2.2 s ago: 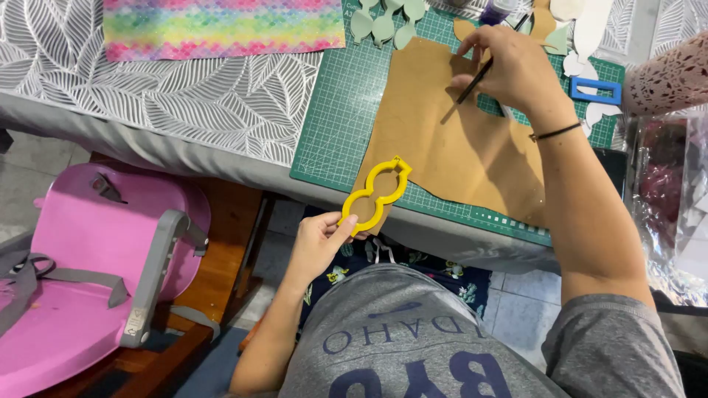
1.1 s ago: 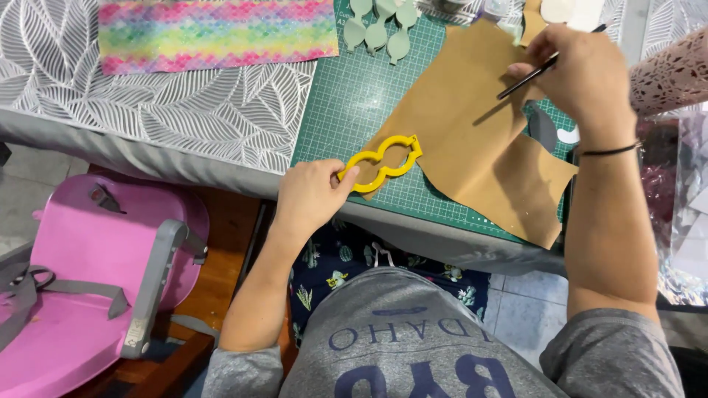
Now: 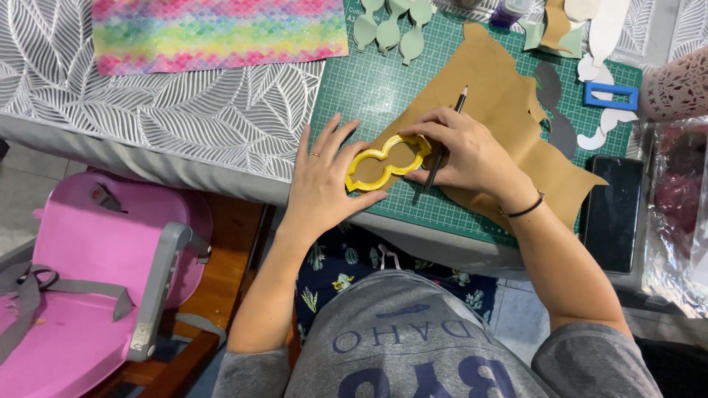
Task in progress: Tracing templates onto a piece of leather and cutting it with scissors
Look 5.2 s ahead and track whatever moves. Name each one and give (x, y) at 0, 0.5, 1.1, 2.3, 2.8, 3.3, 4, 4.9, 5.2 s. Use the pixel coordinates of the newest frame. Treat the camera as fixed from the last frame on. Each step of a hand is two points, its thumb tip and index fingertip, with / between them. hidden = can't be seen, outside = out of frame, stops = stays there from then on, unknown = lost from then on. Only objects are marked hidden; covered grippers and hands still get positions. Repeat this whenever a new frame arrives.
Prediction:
black pencil: (446, 138) (448, 136) (445, 138) (443, 139) (472, 132) (454, 157) (459, 142) stops
left hand: (391, 194)/(368, 147) (390, 195)/(364, 141) (383, 187)/(362, 147) (384, 188)/(366, 150) (386, 188)/(365, 152) (378, 185)/(363, 152) (385, 187)/(364, 155) (377, 193)/(355, 159) (377, 190)/(357, 156)
right hand: (405, 178)/(405, 134) (407, 174)/(409, 128) (400, 178)/(405, 131) (396, 178)/(402, 134) (431, 135)/(444, 122) (405, 149)/(425, 149) (416, 165)/(418, 133) (423, 155)/(418, 132) (425, 156)/(421, 132)

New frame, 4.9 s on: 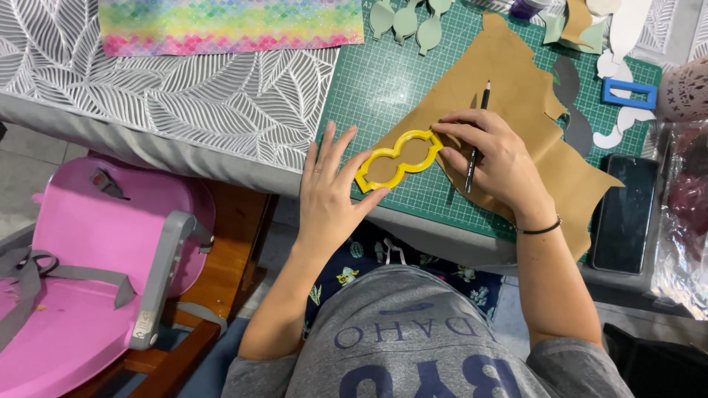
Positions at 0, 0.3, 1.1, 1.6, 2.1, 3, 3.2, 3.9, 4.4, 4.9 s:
black pencil: (478, 136) (480, 137) (482, 136) (482, 137) (479, 137) (479, 137) (477, 137) (534, 127) (426, 159) (416, 163)
left hand: (391, 188)/(370, 154) (391, 186)/(372, 150) (389, 180)/(374, 143) (392, 177)/(375, 141) (386, 182)/(370, 146) (394, 185)/(379, 145) (395, 184)/(377, 145) (398, 183)/(377, 144) (392, 174)/(377, 145) (388, 179)/(376, 145)
right hand: (440, 152)/(435, 127) (441, 152)/(438, 128) (443, 153)/(443, 128) (446, 151)/(443, 125) (438, 153)/(439, 128) (437, 154)/(438, 130) (438, 153)/(439, 128) (484, 117)/(494, 114) (384, 160)/(403, 160) (378, 162)/(393, 160)

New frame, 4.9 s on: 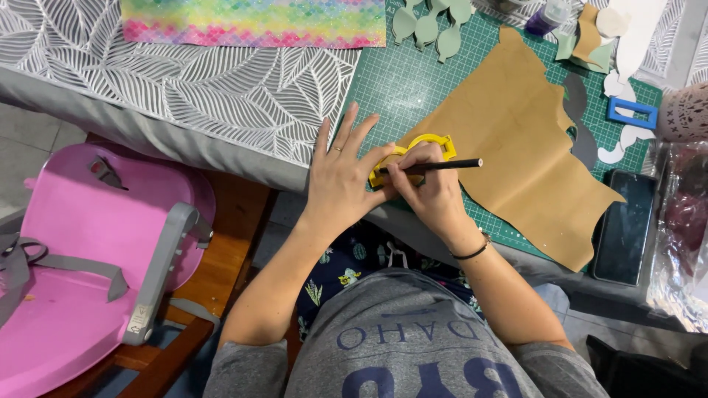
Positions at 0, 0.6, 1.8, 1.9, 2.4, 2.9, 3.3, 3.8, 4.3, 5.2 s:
yellow plastic bow template: (410, 159) (396, 164) (409, 162) stops
black pencil: (430, 167) (435, 147) (450, 111) (451, 110) (460, 115) (473, 101) (472, 110) (441, 151) (435, 153) (460, 154)
right hand: (393, 164)/(408, 163) (392, 161)/(406, 157) (417, 137)/(427, 125) (418, 137)/(428, 126) (430, 147)/(442, 133) (445, 133)/(456, 118) (448, 137)/(456, 123) (398, 161)/(413, 154) (396, 160)/(410, 155) (424, 148)/(441, 151)

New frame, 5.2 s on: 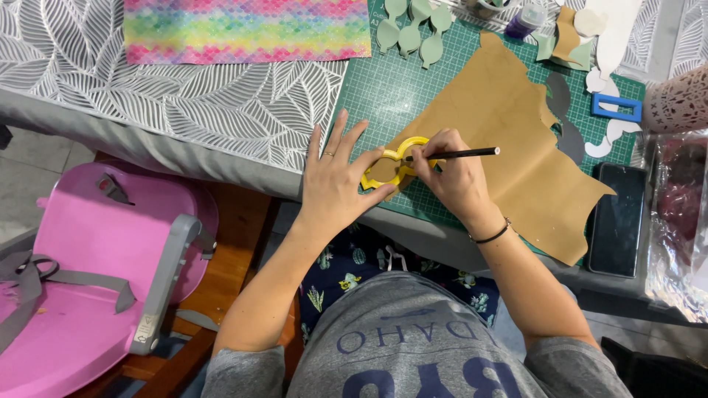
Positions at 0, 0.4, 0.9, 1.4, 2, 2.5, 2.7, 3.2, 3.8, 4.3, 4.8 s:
yellow plastic bow template: (399, 164) (400, 163) (401, 164) (401, 163) (403, 163) (435, 267) (450, 261) (517, 240) (523, 228) (518, 227) (509, 222)
black pencil: (449, 155) (453, 150) (457, 145) (476, 142) (504, 152) (504, 266) (508, 264) (578, 260) (574, 256) (571, 254) (559, 247)
tan leather piece: (503, 144) (503, 144) (503, 144) (503, 144) (503, 144) (503, 144) (503, 144) (503, 144) (518, 141) (464, 171) (460, 171)
left hand: (399, 185)/(382, 151) (398, 186)/(382, 151) (398, 186)/(382, 151) (398, 185)/(383, 150) (398, 185)/(383, 149) (425, 285)/(423, 246) (440, 278)/(440, 241) (421, 167)/(397, 121) (465, 151)/(453, 150) (394, 200)/(379, 198) (392, 112)/(420, 95)
right hand: (415, 151)/(431, 153) (418, 149)/(434, 149) (423, 142)/(439, 143) (442, 137)/(457, 140) (468, 139)/(482, 139) (448, 279)/(457, 247) (461, 267)/(467, 240) (518, 254)/(547, 226) (521, 242)/(550, 218) (520, 244)/(545, 216) (504, 237)/(536, 212)

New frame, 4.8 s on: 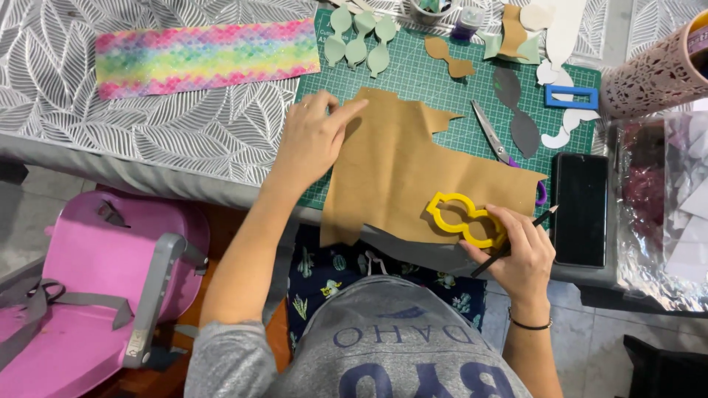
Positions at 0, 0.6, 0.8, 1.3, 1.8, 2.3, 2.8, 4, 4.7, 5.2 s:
yellow plastic bow template: (466, 220) (467, 218) (467, 219) (468, 220) (468, 220) (494, 220) (452, 200) (417, 160) stops
black pencil: (514, 242) (514, 239) (514, 240) (514, 240) (514, 241) (530, 248) (496, 223) (472, 161) stops
tan leather piece: (409, 174) (409, 170) (409, 170) (409, 170) (408, 172) (407, 176) (418, 177) (395, 180) stops
left hand: (341, 123)/(363, 105) (349, 119)/(338, 106) (350, 154)/(346, 114) (351, 179)/(345, 134) (342, 200)/(342, 161) (349, 191)/(311, 142) (377, 157)/(354, 110) (398, 179)/(394, 142) (398, 185)/(392, 143) (394, 187)/(391, 147)
right hand: (463, 236)/(489, 209) (461, 236)/(491, 209) (461, 235)/(490, 208) (460, 234)/(491, 206) (459, 236)/(492, 210) (477, 240)/(516, 210) (449, 217)/(474, 187) (426, 181)/(439, 141) stops

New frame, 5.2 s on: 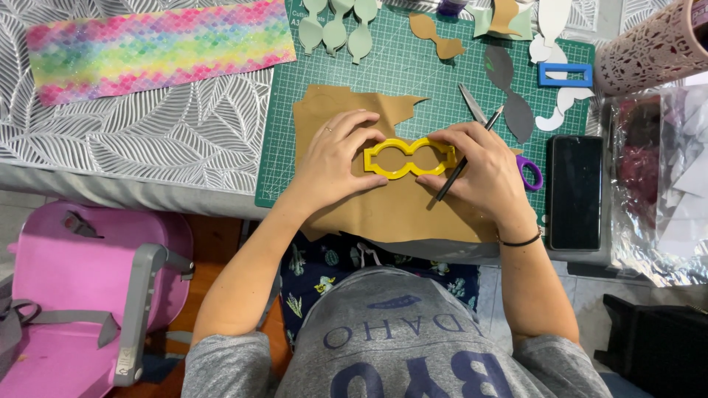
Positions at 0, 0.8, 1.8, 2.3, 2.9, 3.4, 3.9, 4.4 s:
yellow plastic bow template: (409, 157) (452, 135) (412, 153) (412, 154) (411, 155) (399, 153) (397, 154) (394, 151)
black pencil: (470, 153) (520, 145) (472, 152) (471, 153) (482, 147) (440, 137) (433, 149) (435, 146)
left hand: (387, 183)/(382, 140) (390, 187)/(377, 119) (392, 169)/(386, 133) (393, 174)/(389, 133) (396, 174)/(396, 136) (394, 173)/(397, 137) stops
right hand: (418, 179)/(432, 135) (457, 158)/(482, 118) (419, 172)/(434, 133) (419, 173)/(434, 133) (435, 150)/(441, 131) (409, 136)/(427, 136) (397, 143)/(415, 145) (400, 143)/(418, 145)

